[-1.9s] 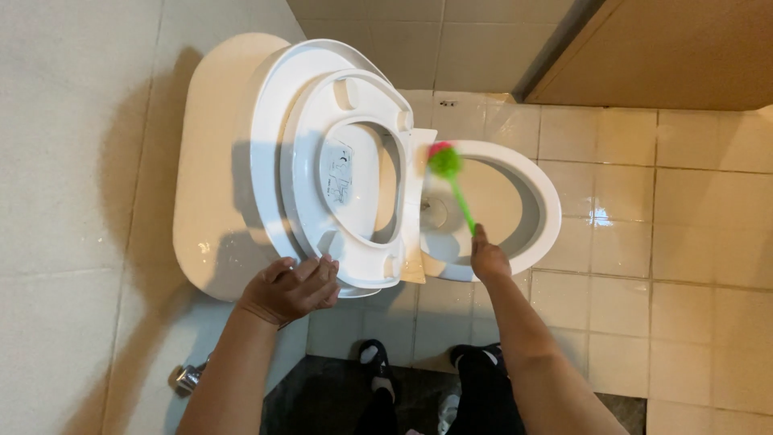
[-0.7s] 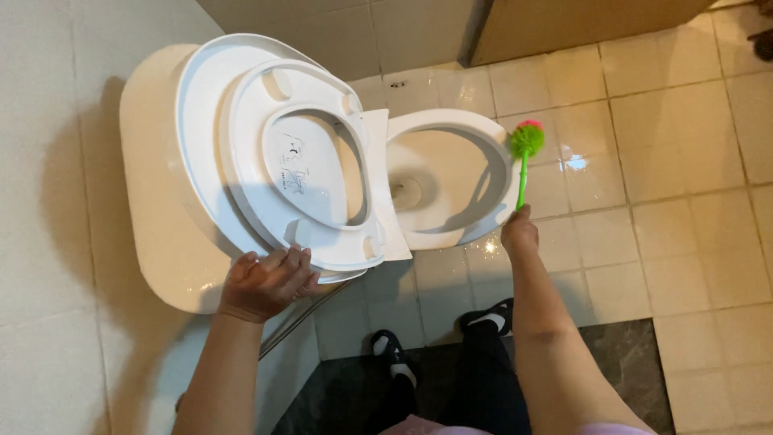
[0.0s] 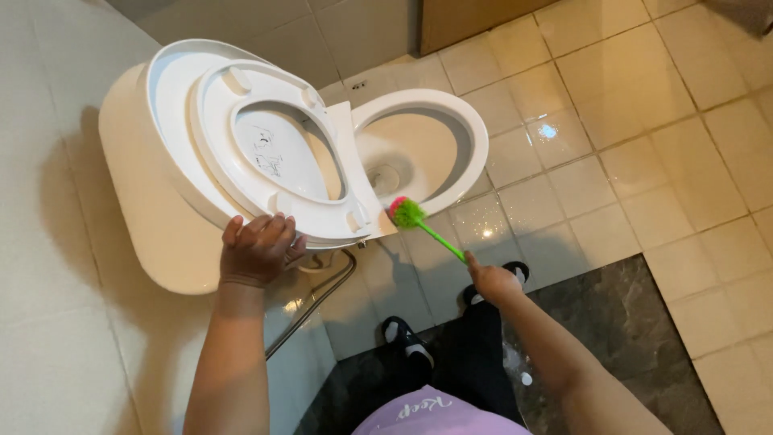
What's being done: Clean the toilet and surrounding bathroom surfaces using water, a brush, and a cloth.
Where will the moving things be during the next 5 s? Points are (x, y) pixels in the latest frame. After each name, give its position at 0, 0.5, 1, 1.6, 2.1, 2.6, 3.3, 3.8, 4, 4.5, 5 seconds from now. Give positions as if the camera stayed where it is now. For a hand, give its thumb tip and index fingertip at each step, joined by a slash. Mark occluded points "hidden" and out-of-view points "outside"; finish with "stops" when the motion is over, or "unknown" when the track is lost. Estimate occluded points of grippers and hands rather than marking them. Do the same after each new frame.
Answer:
green and pink toilet brush: (426, 228) (416, 231) (447, 220) (445, 221) (472, 173) (434, 186) (454, 137) (426, 172) (415, 192) (417, 138) (427, 136)
white toilet lid and seat: (258, 145) (254, 148) (252, 148) (248, 144) (247, 141) (248, 154) (247, 143) (242, 140) stops
left hand: (302, 234)/(290, 224) (303, 233)/(291, 225) (299, 231)/(291, 232) (296, 218)/(292, 238) (250, 196)/(248, 194) (259, 194)/(261, 206) (259, 196)/(267, 203) (259, 194)/(268, 203) (259, 191)/(268, 200) (256, 193)/(267, 202) (256, 198)/(268, 204)
right hand: (471, 272)/(468, 251) (459, 278)/(458, 259) (485, 271)/(488, 254) (503, 244)/(497, 229) (532, 177)/(523, 167) (482, 177)/(479, 177) (473, 148)/(480, 146) (473, 168)/(461, 165) (456, 181)/(449, 178) (453, 147)/(452, 142) (475, 149)/(461, 134)

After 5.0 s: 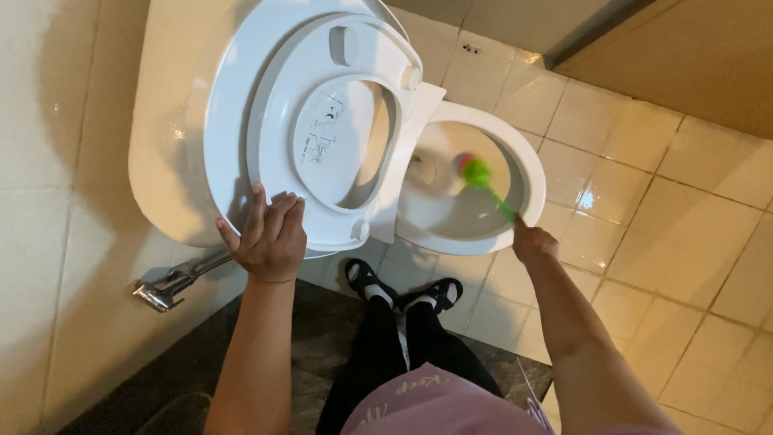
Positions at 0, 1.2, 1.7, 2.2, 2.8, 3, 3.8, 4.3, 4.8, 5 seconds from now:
green and pink toilet brush: (488, 187) (510, 189) (489, 218) (468, 228) (399, 267) (399, 270) (469, 235) (450, 225) (490, 196) (465, 239)
white toilet lid and seat: (312, 127) (312, 124) (315, 124) (316, 136) (330, 151) (330, 151) (323, 130) (315, 128) (313, 133) (319, 128)
left hand: (291, 196)/(298, 206) (297, 200)/(302, 204) (296, 195)/(300, 206) (309, 204)/(321, 193) (261, 133)/(256, 83) (239, 140)/(245, 95) (325, 226)/(306, 237) (317, 208)/(311, 219) stops
right hand: (515, 237)/(517, 211) (522, 245)/(531, 236) (508, 259)/(507, 246) (481, 259)/(479, 226) (431, 285)/(453, 263) (427, 289)/(451, 268) (480, 269)/(486, 258) (488, 248)/(500, 265) (515, 233)/(519, 249) (514, 263)/(512, 253)

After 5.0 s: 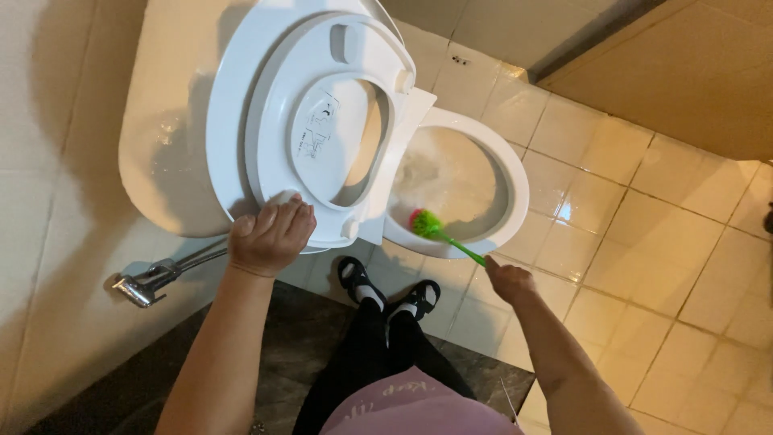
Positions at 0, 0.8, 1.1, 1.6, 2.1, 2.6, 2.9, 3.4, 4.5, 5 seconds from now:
green and pink toilet brush: (448, 239) (492, 209) (466, 217) (469, 177) (446, 188) (420, 195) (403, 326) (428, 404) stops
chrome bidet sprayer with hose: (147, 283) (147, 283) (147, 283) (147, 283) (147, 283) hidden hidden hidden (127, 277) outside
white toilet lid and seat: (309, 123) (315, 123) (315, 125) (324, 143) stops
left hand: (306, 202)/(297, 214) (314, 206)/(303, 214) (308, 204)/(305, 205) (389, 267)/(375, 241) (406, 343)/(388, 326) (422, 432)/(402, 422) outside outside (264, 405)/(244, 400) (252, 410)/(194, 419)
right hand: (495, 265)/(493, 255) (518, 251)/(521, 248) (512, 246)/(510, 238) (516, 214)/(520, 207) (496, 219)/(497, 214) (484, 266)/(480, 253) (428, 371)/(427, 356) (437, 423)/(416, 415) (141, 255)/(141, 238) (177, 431)/(183, 415)

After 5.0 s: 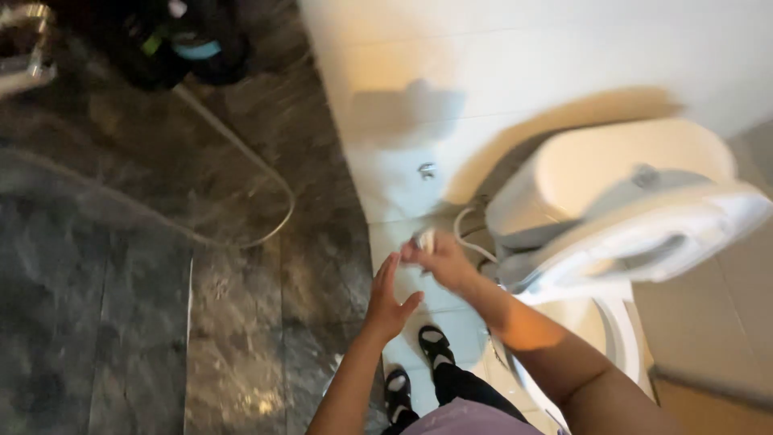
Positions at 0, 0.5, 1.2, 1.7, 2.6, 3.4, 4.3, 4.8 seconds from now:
chrome bidet sprayer with hose: (424, 244) outside outside outside outside outside outside outside
left hand: (418, 295)/(394, 256) (569, 398)/(554, 374) outside outside outside outside outside outside
right hand: (410, 251)/(410, 248) (661, 383)/(649, 376) outside outside outside outside outside outside

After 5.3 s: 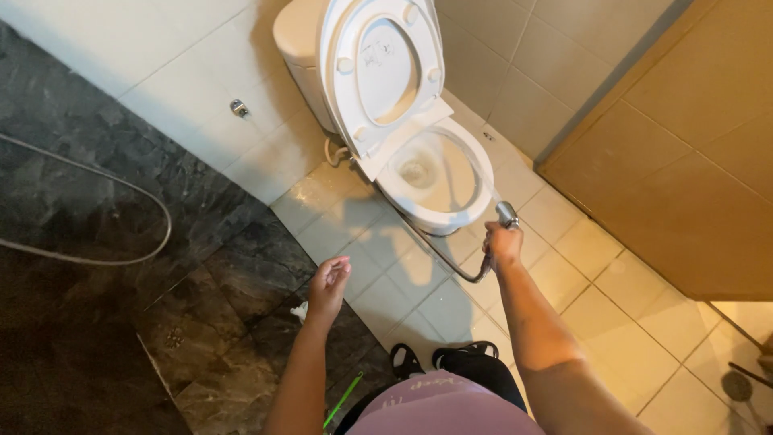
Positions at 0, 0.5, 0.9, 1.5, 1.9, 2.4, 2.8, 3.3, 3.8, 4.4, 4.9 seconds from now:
chrome bidet sprayer with hose: (504, 225) (488, 243) (328, 189) (256, 119) (270, 98) (346, 90) (369, 119) (360, 137) (413, 64) (435, 57) (435, 64)
white toilet lid and seat: (382, 68) (382, 68) (382, 68) (379, 48) (377, 42) (428, 94) (446, 143) (435, 163) stops
left hand: (347, 266)/(346, 259) (375, 260)/(374, 250) (348, 230)/(349, 220) (270, 141)/(275, 151) (280, 117)/(281, 129) (342, 112)/(340, 120) (368, 138)/(363, 144) (355, 151)/(350, 156) (366, 133)/(356, 138) (322, 143)/(302, 144) (330, 168)/(325, 165)
right hand: (487, 223)/(490, 226) (471, 244)/(475, 248) (310, 198)/(326, 194) (334, 29)/(362, 12) (324, 14)/outside (443, 132)/(454, 112) (454, 195)/(480, 188) (448, 207)/(461, 208) (402, 43)/(403, 43) (426, 46)/(434, 52) (424, 56)/(433, 62)

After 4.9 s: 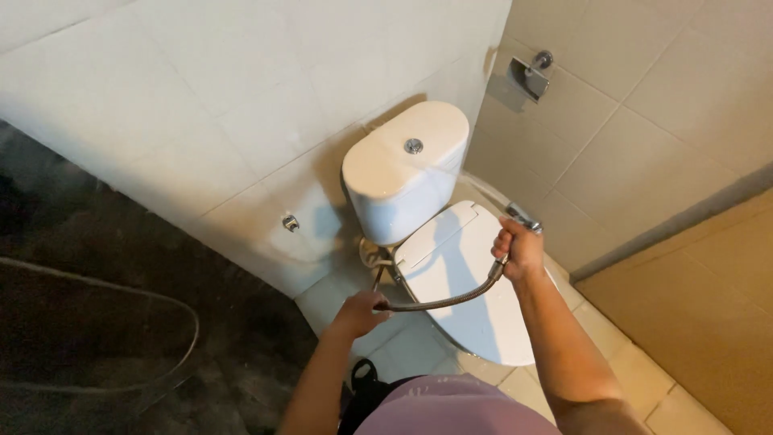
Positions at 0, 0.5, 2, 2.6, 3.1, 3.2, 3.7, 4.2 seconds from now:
chrome bidet sprayer with hose: (516, 231) (497, 240) (577, 273) (602, 247) (613, 224) (606, 226) (606, 226) (591, 242)
left hand: (391, 315)/(385, 308) (378, 300)/(372, 289) (426, 366)/(419, 355) (513, 360)/(505, 350) (525, 359)/(518, 350) (525, 357)/(518, 348) (522, 359)/(514, 350) (519, 361)/(512, 355)
right hand: (502, 220)/(513, 228) (478, 235)/(487, 244) (563, 266)/(566, 272) (589, 235)/(590, 242) (594, 217)/(598, 219) (589, 218)/(592, 221) (588, 219)/(591, 220) (575, 238)/(581, 241)

